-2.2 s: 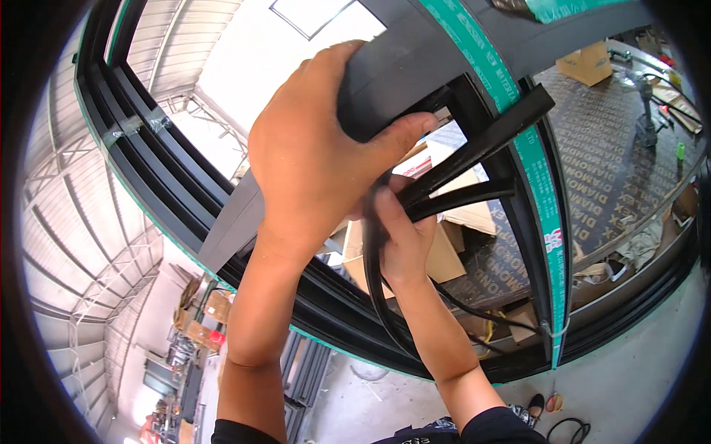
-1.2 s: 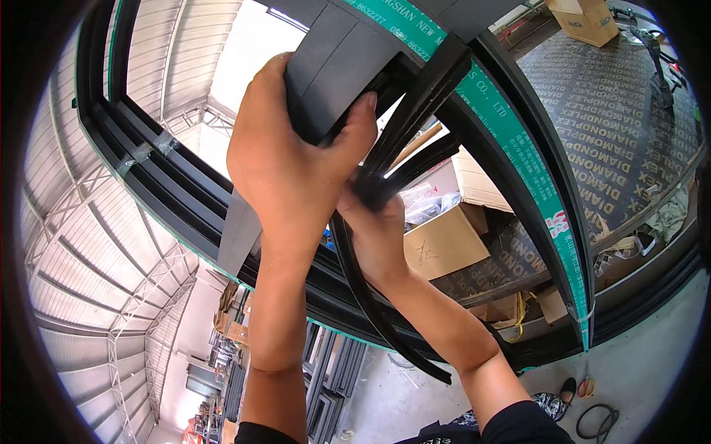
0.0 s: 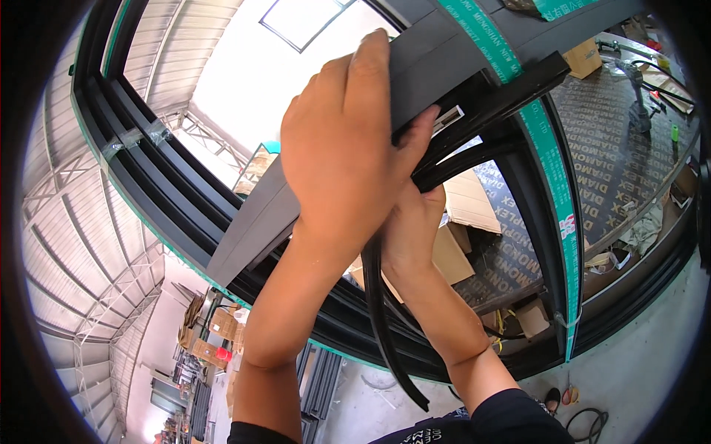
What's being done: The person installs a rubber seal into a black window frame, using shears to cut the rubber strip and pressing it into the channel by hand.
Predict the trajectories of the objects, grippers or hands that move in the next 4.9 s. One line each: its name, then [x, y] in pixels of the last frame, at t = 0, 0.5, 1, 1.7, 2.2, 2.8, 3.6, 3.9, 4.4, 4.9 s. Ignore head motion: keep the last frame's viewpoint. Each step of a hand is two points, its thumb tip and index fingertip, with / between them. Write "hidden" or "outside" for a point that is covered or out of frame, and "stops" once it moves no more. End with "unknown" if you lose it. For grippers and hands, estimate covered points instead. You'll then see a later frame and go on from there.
black rubber seal strip: [372, 266] [371, 286] [346, 242] [259, 286] [246, 277] [261, 270] [254, 262] [254, 259] [249, 263] [246, 265]
black rubber seal strip: [422, 166] [406, 243] [377, 239] [281, 316] [275, 309] [286, 300] [277, 292] [274, 291] [274, 272] [272, 272]
black rubber seal strip: [428, 180] [412, 264] [385, 241] [283, 318] [277, 311] [287, 301] [278, 294] [276, 293] [277, 276] [275, 274]
left hand: [416, 111]/[380, 41] [438, 90]/[389, 51] [418, 308]/[380, 271] [263, 313]/[241, 299] [249, 296]/[235, 296] [250, 281]/[202, 258] [244, 273]/[210, 254] [239, 262]/[206, 248] [239, 271]/[209, 254] [232, 271]/[209, 253]
right hand: [389, 158]/[385, 148] [376, 242]/[375, 234] [341, 264]/[345, 260] [258, 277]/[260, 267] [250, 272]/[256, 270] [271, 268]/[278, 266] [262, 264]/[264, 262] [260, 263]/[262, 262] [255, 263]/[259, 265] [251, 262]/[258, 263]

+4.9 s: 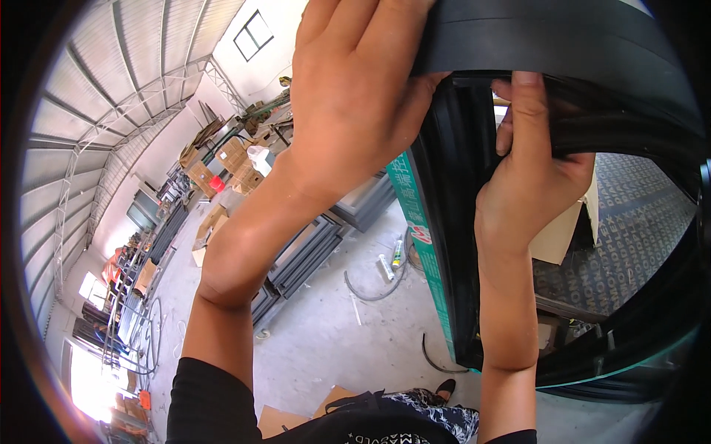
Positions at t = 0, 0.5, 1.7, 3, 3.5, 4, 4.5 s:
black rubber seal strip: [505, 74] [546, 80] [615, 100] [671, 124] [686, 140] hidden hidden
black rubber seal strip: [561, 133] [560, 132] [657, 167] [692, 184] [700, 212] hidden hidden
black rubber seal strip: [564, 143] [565, 142] [659, 176] [692, 194] [699, 222] hidden hidden
left hand: [419, 62]/outside [424, 31]/outside [515, 72]/outside unknown
right hand: [519, 78]/[522, 91] [516, 75]/[522, 85] [635, 106]/[643, 103] [675, 127]/[676, 129] [690, 159]/[691, 162] unknown

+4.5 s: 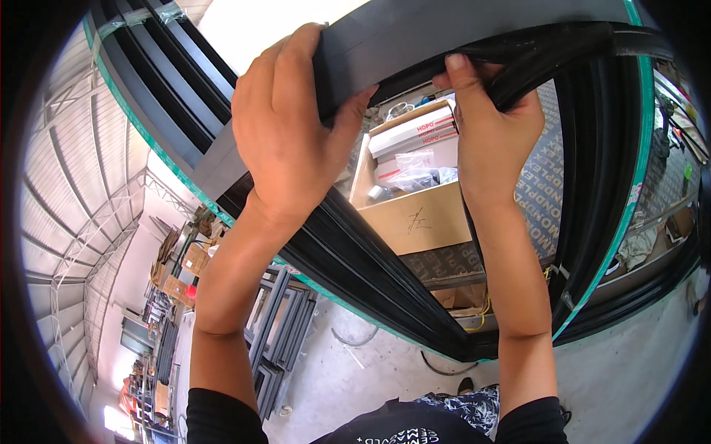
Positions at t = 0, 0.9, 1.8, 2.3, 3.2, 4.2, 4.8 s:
black rubber seal strip: [435, 67] [441, 71] [494, 49] [487, 47] [493, 46] [493, 47] [516, 44]
black rubber seal strip: [505, 89] [540, 99] [555, 75] [546, 81] [548, 82] [546, 81] [584, 84]
black rubber seal strip: [510, 98] [547, 106] [559, 82] [550, 88] [553, 89] [550, 88] [588, 91]
left hand: [359, 86]/[319, 27] [267, 152]/[238, 99] [456, 64]/outside [441, 59]/outside [467, 57]/outside [468, 44]/outside [472, 43]/outside
right hand: [451, 62]/[458, 63] [488, 75]/[496, 76] [508, 46]/[516, 51] [497, 49]/[506, 48] [504, 48]/[512, 56] [501, 51]/[508, 51] [541, 45]/[542, 47]

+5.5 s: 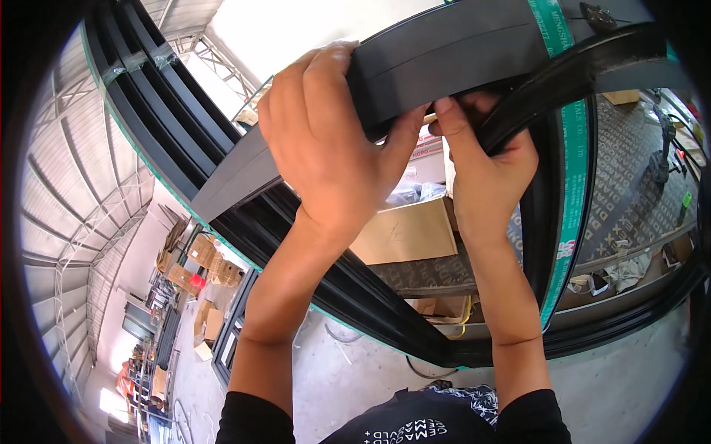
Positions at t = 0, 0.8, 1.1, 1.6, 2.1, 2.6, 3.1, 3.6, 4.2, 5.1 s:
black rubber seal strip: [430, 107] [410, 125] [411, 128] [393, 123] [396, 127] [398, 127] [396, 129] [393, 132] [418, 114] [387, 136]
black rubber seal strip: [497, 131] [497, 154] [444, 160] [423, 153] [420, 154] [424, 150] [425, 150] [427, 149] [459, 153] [499, 284]
black rubber seal strip: [501, 138] [502, 160] [449, 167] [427, 160] [424, 161] [429, 157] [430, 156] [432, 154] [464, 160] [507, 291]
left hand: [408, 100]/[348, 46] [348, 135]/[305, 70] [338, 147]/[290, 89] [342, 138]/[290, 84] [337, 134]/[288, 86] [341, 131]/[286, 85] [327, 140]/[288, 86] [306, 154]/[278, 97] [357, 119]/[322, 57] [372, 116]/[341, 45]
right hand: [442, 105]/[454, 104] [446, 127]/[454, 122] [391, 140]/[400, 134] [373, 132]/[389, 126] [370, 131]/[380, 132] [373, 132]/[386, 135] [373, 134]/[381, 134] [375, 134]/[385, 134] [409, 144]/[409, 132] [467, 270]/[467, 257]

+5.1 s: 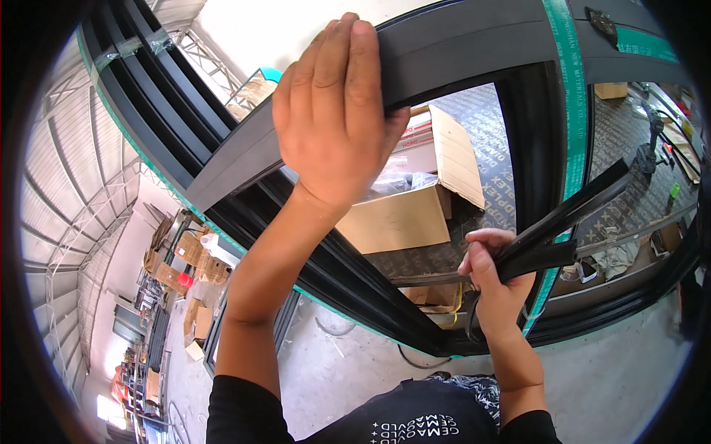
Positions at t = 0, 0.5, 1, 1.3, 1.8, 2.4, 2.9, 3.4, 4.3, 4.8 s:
black rubber seal strip: [505, 261] [514, 285] [537, 297] [521, 297] [511, 316] [524, 315] [519, 323] [500, 329] [490, 340] [497, 341]
black rubber seal strip: [513, 268] [521, 290] [544, 302] [528, 303] [517, 320] [530, 319] [526, 327] [506, 333] [497, 343] [503, 343]
left hand: [383, 97]/[369, 23] [413, 83]/[395, 14] [340, 115]/[313, 45] [334, 125]/[305, 62] [309, 137]/[258, 91] [396, 94]/[355, 37] [345, 123]/[305, 70] [276, 160]/[222, 137] [283, 147]/[234, 126] [214, 199]/[193, 172]
right hand: [474, 248]/[473, 236] [484, 276]/[483, 266] [510, 290]/[510, 283] [495, 297]/[495, 289] [488, 312]/[487, 308] [499, 314]/[499, 309] [493, 322]/[492, 317] [479, 327]/[478, 323] [468, 339]/[467, 337] [473, 341]/[472, 338]

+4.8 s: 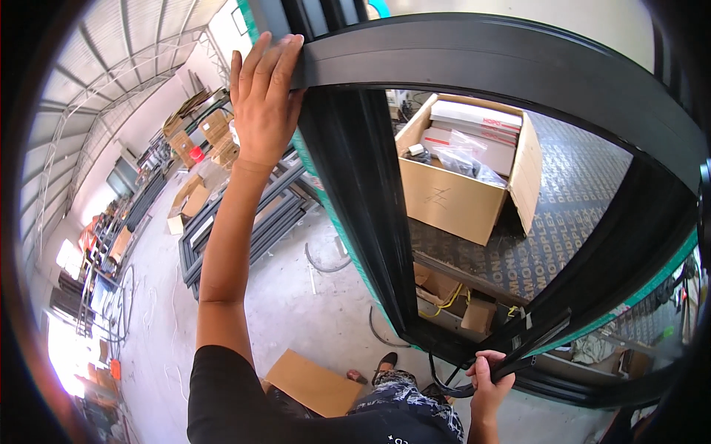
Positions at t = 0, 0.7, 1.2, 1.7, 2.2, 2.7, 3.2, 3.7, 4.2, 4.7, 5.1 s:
black rubber seal strip: [500, 369] [482, 352] [456, 304] [429, 273] [468, 304] [488, 326] [512, 333] [517, 338] [519, 339] [537, 349] [563, 296]
black rubber seal strip: [504, 373] [487, 356] [449, 330] [471, 321] [465, 338] [479, 368] [506, 347] [500, 354] [500, 358] [547, 343] [599, 327]
left hand: [305, 82]/[305, 37] [327, 152]/[293, 133] [454, 287]/[471, 278] [444, 288]/[455, 266] [483, 307]/[485, 310] [497, 333]/[500, 331] [520, 338]/[522, 332] [526, 341]/[524, 330] [527, 341]/[525, 333] [552, 345]/[552, 340] [584, 305]/[587, 296]
right hand: [481, 358]/[480, 355] [460, 345]/[459, 341] [421, 327]/[423, 323] [460, 310]/[472, 308] [450, 340]/[464, 329] [469, 373]/[464, 372] [506, 345]/[503, 342] [498, 346]/[506, 346] [498, 346]/[502, 346] [537, 349]/[555, 349] [593, 332]/[592, 324]

